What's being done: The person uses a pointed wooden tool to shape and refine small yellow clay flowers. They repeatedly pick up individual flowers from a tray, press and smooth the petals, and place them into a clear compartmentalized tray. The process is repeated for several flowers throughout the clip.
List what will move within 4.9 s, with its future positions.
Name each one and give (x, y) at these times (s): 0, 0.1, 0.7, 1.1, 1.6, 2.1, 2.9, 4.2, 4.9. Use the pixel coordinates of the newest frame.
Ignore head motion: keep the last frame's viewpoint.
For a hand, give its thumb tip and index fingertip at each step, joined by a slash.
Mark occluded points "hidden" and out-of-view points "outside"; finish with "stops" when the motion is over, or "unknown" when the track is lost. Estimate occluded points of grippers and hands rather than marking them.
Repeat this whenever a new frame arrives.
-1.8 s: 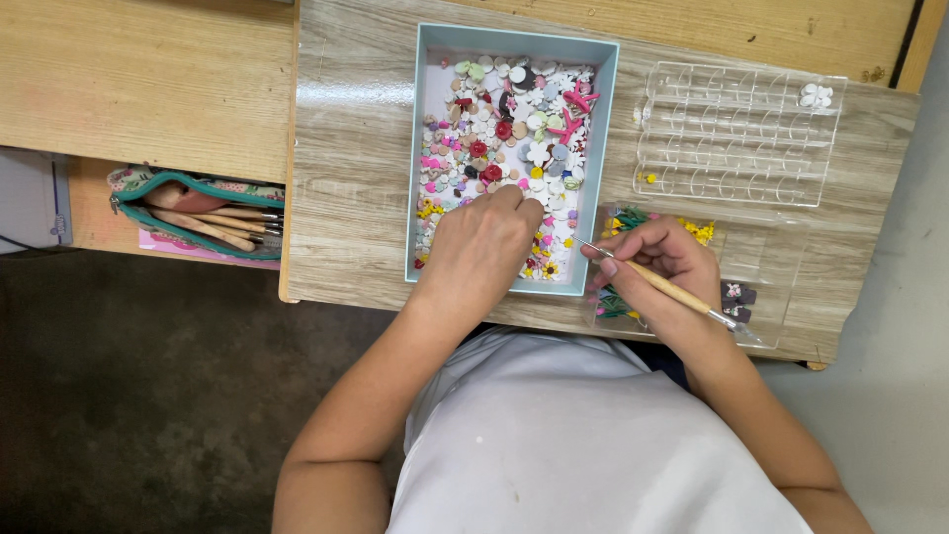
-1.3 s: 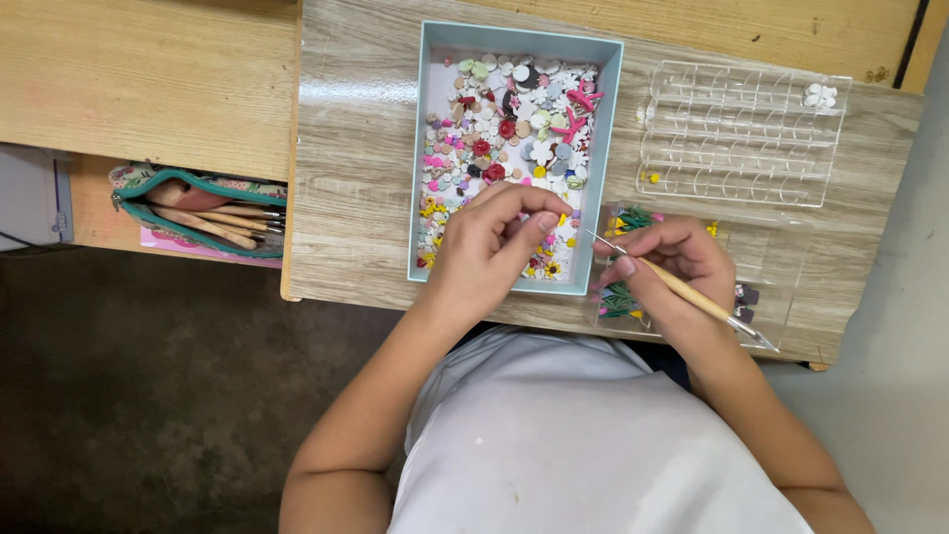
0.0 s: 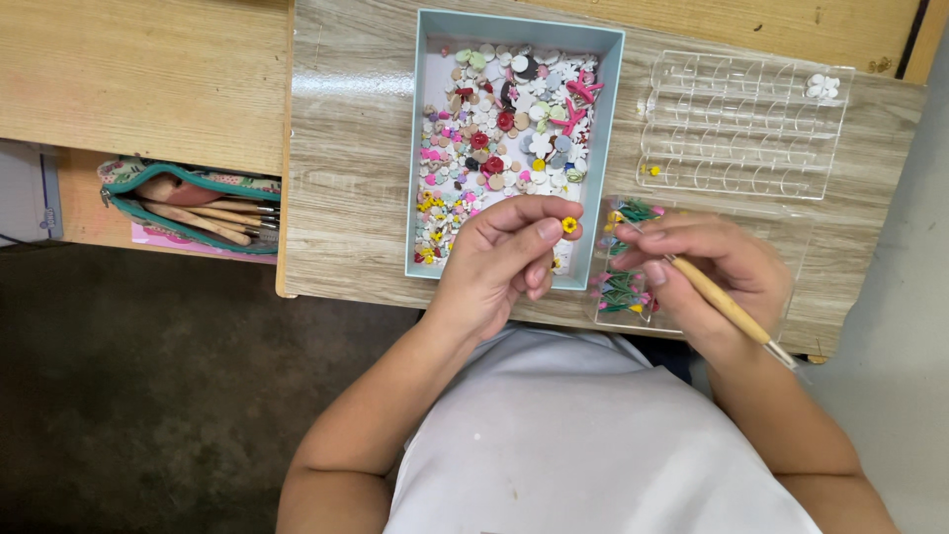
wooden-handled pointed sculpting tool: (721, 301) (724, 310) (770, 290) (761, 309) (772, 298) (774, 289) (751, 314) (659, 362) (688, 353)
small yellow clay flower: (569, 225) (573, 230) (586, 239) (591, 241) (596, 250) (598, 249) (595, 249) (585, 231) (586, 234)
left hand: (556, 228)/(574, 209) (559, 234)/(574, 215) (573, 246)/(584, 228) (579, 246)/(587, 233) (584, 253)/(591, 239) (587, 254)/(591, 240) (581, 256)/(588, 242) (575, 236)/(578, 224) (575, 237)/(576, 223)
right hand: (648, 265)/(644, 246) (636, 274)/(637, 256) (654, 273)/(703, 261) (649, 283)/(677, 284) (659, 280)/(691, 272) (664, 273)/(694, 268) (648, 281)/(670, 283) (594, 279)/(602, 287) (605, 271)/(614, 279)

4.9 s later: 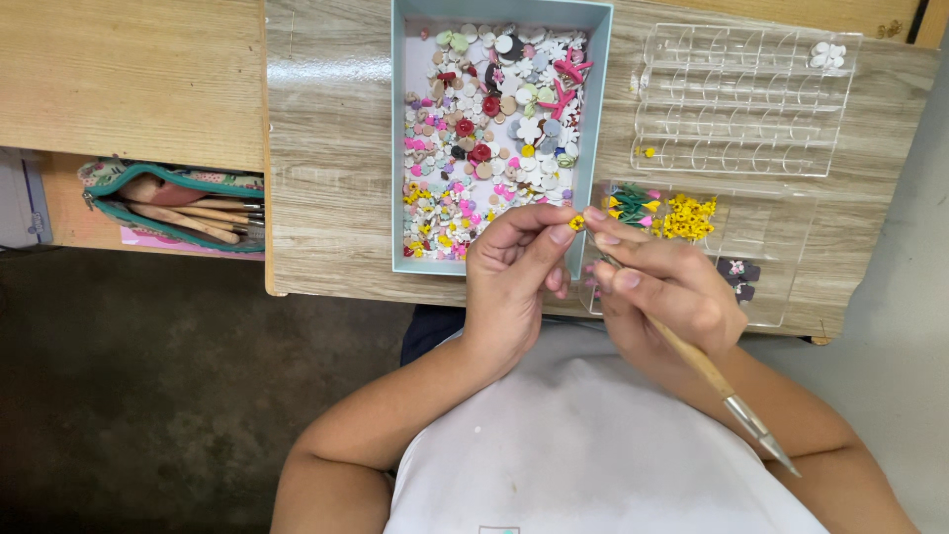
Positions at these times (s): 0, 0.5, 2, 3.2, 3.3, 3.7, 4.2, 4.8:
wooden-handled pointed sculpting tool: (684, 346) (706, 331) (658, 344) (709, 335) (708, 335) (707, 331) (655, 352) (624, 358)
right hand: (596, 262)/(606, 271) (604, 264)/(624, 272) (593, 270)/(612, 279) (622, 281)/(647, 286) (623, 280)/(648, 284) (620, 281)/(639, 283) (586, 265)/(592, 273) (575, 263)/(578, 264)

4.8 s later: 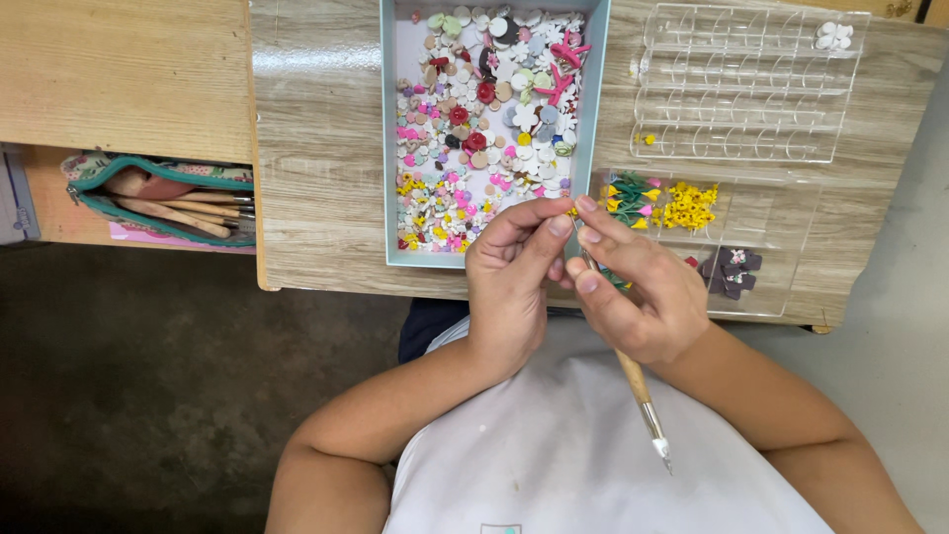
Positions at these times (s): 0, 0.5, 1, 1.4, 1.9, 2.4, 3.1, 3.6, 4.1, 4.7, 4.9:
wooden-handled pointed sculpting tool: (624, 352) (618, 350) (616, 350) (614, 348) (613, 345) (612, 344) (608, 341) (602, 339) (640, 335) (695, 255) (692, 248)
small yellow clay flower: (572, 211) (571, 210) (572, 207) (570, 206) (568, 206) (568, 206) (568, 203) (565, 202) (564, 200) (586, 229) (591, 233)
left hand: (566, 217)/(566, 198) (563, 216)/(563, 197) (560, 213)/(563, 195) (560, 214)/(564, 195) (558, 215)/(561, 199) (559, 212)/(562, 196) (556, 209)/(559, 194) (550, 207)/(554, 191) (551, 208)/(554, 187) (573, 236)/(576, 225) (579, 240)/(583, 227)
right hand: (574, 255)/(578, 256) (571, 255)/(575, 248) (572, 254)/(579, 242) (572, 253)/(579, 238) (572, 259)/(579, 237) (570, 256)/(576, 233) (570, 249)/(574, 234) (563, 245)/(572, 234) (591, 247)/(603, 241) (611, 239)/(601, 223) (607, 233)/(604, 225)

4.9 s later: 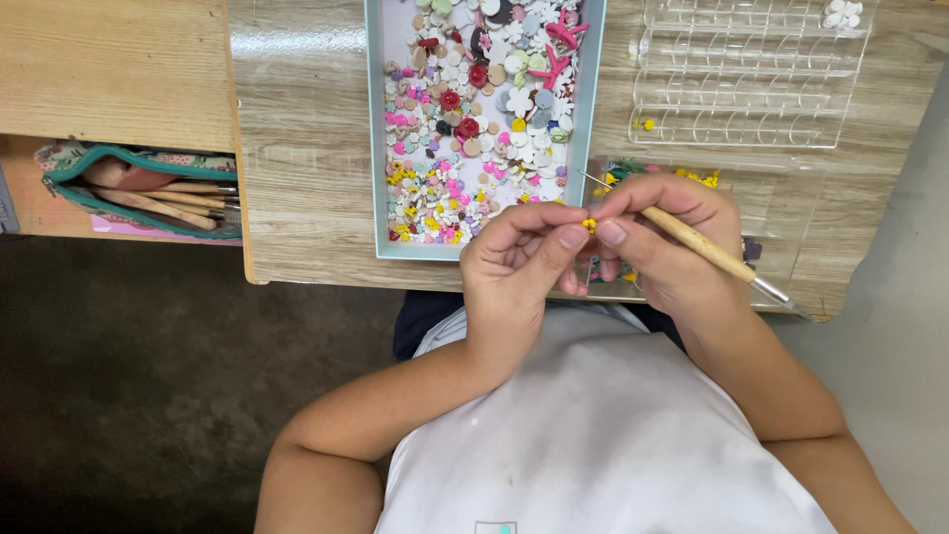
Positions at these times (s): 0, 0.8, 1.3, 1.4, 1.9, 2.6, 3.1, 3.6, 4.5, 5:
wooden-handled pointed sculpting tool: (692, 239) (700, 239) (698, 243) (706, 252) (707, 243) (772, 211) (794, 212) (811, 216) (757, 270) (778, 273)
small yellow clay flower: (589, 224) (592, 223) (588, 215) (589, 216) (602, 230) (562, 207) (554, 203) (559, 196) (584, 219) (579, 208)
left hand: (575, 232)/(580, 218) (575, 228)/(586, 216) (574, 221)/(585, 201) (574, 224)/(587, 201) (588, 235)/(600, 216) (552, 216)/(555, 203) (544, 210)/(540, 204) (550, 208)/(562, 176) (577, 232)/(577, 210) (577, 227)/(579, 195)
right hand: (604, 224)/(602, 215) (611, 209)/(602, 215) (619, 199)/(616, 184) (627, 204)/(620, 194) (613, 218)/(615, 225) (705, 166)/(692, 153) (734, 153)/(715, 150) (750, 151)/(731, 151) (683, 235)/(696, 223) (682, 242)/(679, 242)

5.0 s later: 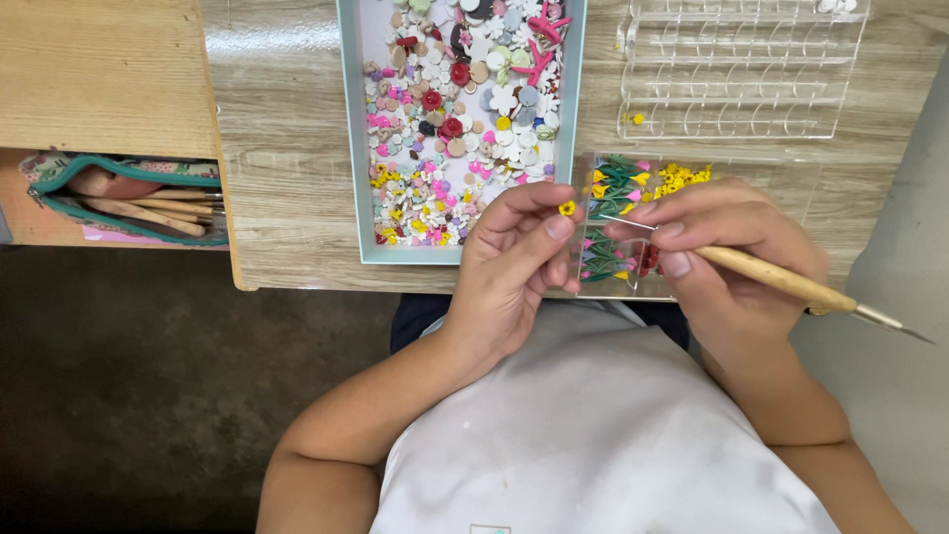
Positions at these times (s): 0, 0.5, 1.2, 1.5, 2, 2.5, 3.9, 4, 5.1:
wooden-handled pointed sculpting tool: (768, 273) (766, 289) (743, 311) (741, 308) (710, 323) (711, 309) (657, 293) (657, 293) (755, 283)
small yellow clay flower: (566, 208) (571, 215) (578, 221) (582, 222) (580, 220) (574, 212) (576, 217) (577, 218) (700, 205)
left hand: (564, 227)/(566, 194) (562, 225)/(574, 197) (570, 234)/(571, 214) (572, 235)/(571, 217) (572, 233)/(570, 218) (557, 221)/(569, 199) (559, 223)/(565, 220) (560, 223)/(565, 221) (588, 225)/(606, 202)
right hand: (669, 242)/(667, 241) (639, 247)/(675, 248) (622, 254)/(654, 263) (623, 249)/(656, 265) (605, 254)/(627, 264) (631, 229)/(621, 233) (587, 228)/(589, 207) (588, 229)/(589, 204) (704, 203)/(716, 201)

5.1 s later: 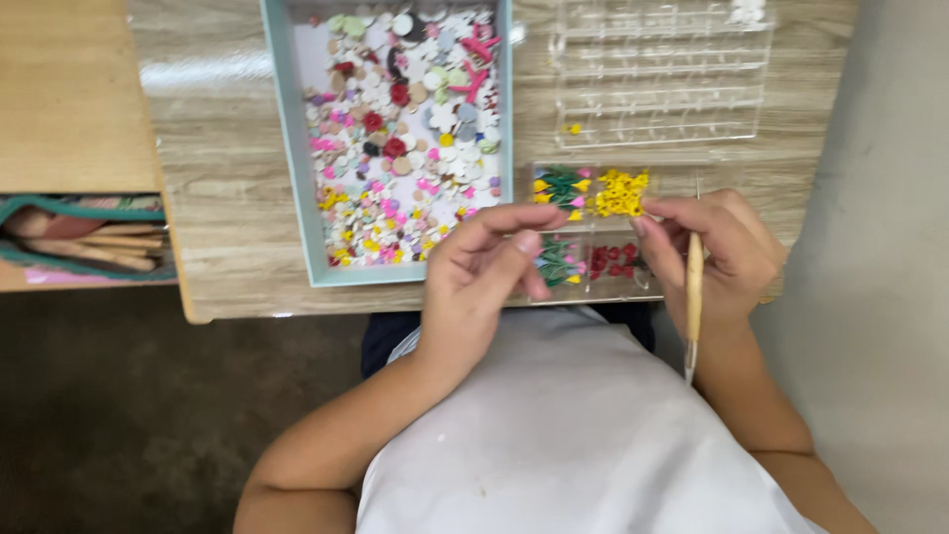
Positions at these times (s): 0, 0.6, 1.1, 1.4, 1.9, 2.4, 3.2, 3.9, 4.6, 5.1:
wooden-handled pointed sculpting tool: (694, 282) (683, 274) (619, 285) (617, 286) (617, 306) (606, 311) (691, 262) (623, 285) (608, 303) (611, 319)
small yellow clay flower: hidden hidden hidden hidden (489, 245) (515, 263) hidden hidden hidden hidden
small yellow clay flower: hidden hidden hidden hidden hidden hidden hidden (465, 225) (498, 247) (519, 263)
left hand: (533, 239)/(549, 216) (435, 245)/(453, 233) (421, 253)/(427, 258) (445, 239)/(435, 246) (482, 254)/(502, 245) (508, 258)/(531, 250) (457, 243)/(456, 236) (446, 224)/(451, 222) (487, 247)/(503, 246) (507, 259)/(542, 249)
right hand: (642, 210)/(652, 207) (637, 220)/(630, 192) (572, 224)/(548, 215) (565, 228)/(541, 219) (541, 248)/(527, 239) (516, 270)/(522, 250) (628, 228)/(654, 236) (545, 242)/(534, 234) (513, 263)/(511, 236) (516, 269)/(530, 251)

